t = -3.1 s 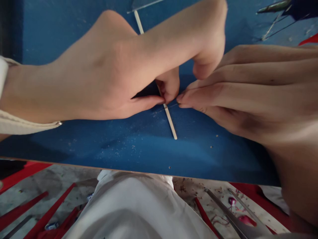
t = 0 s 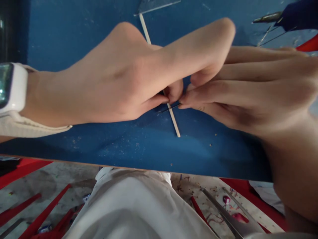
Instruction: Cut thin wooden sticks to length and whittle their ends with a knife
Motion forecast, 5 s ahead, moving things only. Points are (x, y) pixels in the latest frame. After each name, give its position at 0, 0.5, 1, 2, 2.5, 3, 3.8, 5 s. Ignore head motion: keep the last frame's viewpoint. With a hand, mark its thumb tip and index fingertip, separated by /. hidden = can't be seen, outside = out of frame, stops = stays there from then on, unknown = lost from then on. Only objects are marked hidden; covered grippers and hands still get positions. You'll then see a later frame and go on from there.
craft knife: (179, 104) (184, 101) (178, 104) (186, 101) (185, 102) (184, 102) (196, 93) (178, 105)
left hand: (192, 84)/(195, 80) (180, 84)/(177, 92) unknown
right hand: (181, 98)/(177, 109) (186, 102)/(184, 100) (184, 99)/(182, 105) (188, 101)/(188, 99) (188, 102)/(188, 99) (185, 104)/(187, 99) (174, 96)/(179, 97) (179, 102)/(179, 102)

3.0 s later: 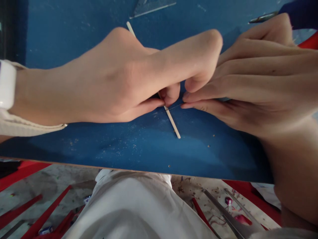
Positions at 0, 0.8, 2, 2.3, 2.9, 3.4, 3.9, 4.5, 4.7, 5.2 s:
craft knife: (183, 102) (194, 92) (177, 105) (183, 98) (187, 100) (178, 100) (180, 102) (178, 104) (175, 105) (182, 99)
left hand: (162, 79)/(187, 89) (177, 79)/(187, 84) (176, 86)/(188, 84) (167, 75)/(186, 87) unknown
right hand: (184, 104)/(186, 99) (172, 96)/(177, 96) (177, 101)/(178, 101) (180, 105)/(180, 99) (189, 97)/(184, 99) (183, 98)/(181, 103) (187, 93)/(185, 99) (175, 102)/(182, 103) (178, 98)/(180, 99) (180, 99)/(180, 100)

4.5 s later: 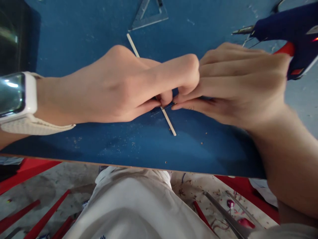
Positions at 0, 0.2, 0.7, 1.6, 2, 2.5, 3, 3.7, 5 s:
craft knife: (174, 104) (172, 105) (178, 100) (174, 107) (173, 107) (172, 110) (172, 110) (170, 109) (174, 108)
left hand: (166, 93)/(178, 98) (167, 90)/(174, 96) (166, 94)/(168, 104) (166, 99)/(168, 106) (166, 98)/(163, 108) (168, 98)/(170, 106) (160, 98)/(167, 107) (165, 98)/(169, 109) (165, 95)/(165, 102)
right hand: (171, 102)/(178, 103) (174, 98)/(176, 100) (176, 99)/(176, 100) (173, 103)/(173, 109) (174, 103)/(179, 111) (172, 105)/(182, 119) (176, 107)/(185, 120) (179, 104)/(181, 113) (177, 109)/(182, 110)

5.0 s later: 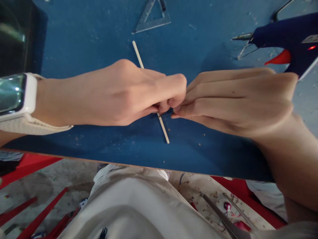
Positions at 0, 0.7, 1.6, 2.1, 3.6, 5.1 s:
craft knife: (172, 114) (171, 115) (169, 114) (165, 117) (165, 116) (180, 111)
left hand: (164, 103)/(164, 108) (161, 103)/(166, 106) (155, 102)/(166, 107) (156, 105)/(166, 110) (164, 95)/(167, 104) (165, 97)/(167, 106)
right hand: (175, 114)/(180, 116) (172, 115)/(175, 113) (173, 112)/(173, 115) (174, 112)/(176, 117) (181, 113)/(178, 119) (192, 111)/(173, 115)

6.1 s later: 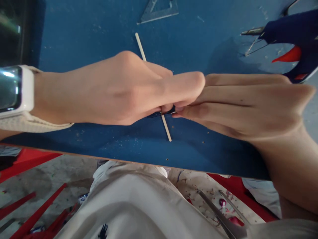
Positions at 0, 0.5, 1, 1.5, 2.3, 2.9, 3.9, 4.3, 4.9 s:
craft knife: (173, 112) (182, 107) (174, 112) (174, 112) (174, 111) (172, 112) (176, 110) (180, 110) hidden
left hand: (170, 102)/(168, 105) (163, 101)/(168, 98) (155, 101)/(164, 103) (170, 99)/(170, 100) (171, 100)/(171, 98) (166, 98)/(169, 101) (166, 96)/(166, 103) (164, 94)/(167, 103) (161, 97)/(166, 109)
right hand: (191, 106)/(177, 115) (199, 114)/(183, 113) (189, 106)/(180, 114) (182, 114)/(180, 119) (211, 159)/(201, 137) (184, 108)/(182, 117) (183, 111)/(181, 116) (185, 112)/(179, 118) unknown

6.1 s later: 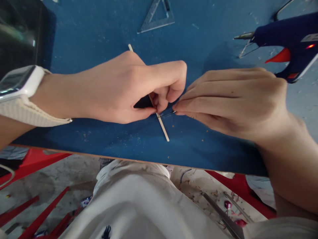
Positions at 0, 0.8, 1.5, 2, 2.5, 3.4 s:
left hand: (160, 97)/(166, 105) (159, 95)/(166, 102) (161, 95)/(167, 103) (156, 97)/(166, 110) (154, 100)/(161, 113) (167, 101)/(162, 113)
right hand: (182, 108)/(178, 112) (180, 107)/(175, 110) (180, 108)/(176, 111) (178, 111)/(177, 113) (178, 112)/(177, 117) (175, 114)/(173, 114)

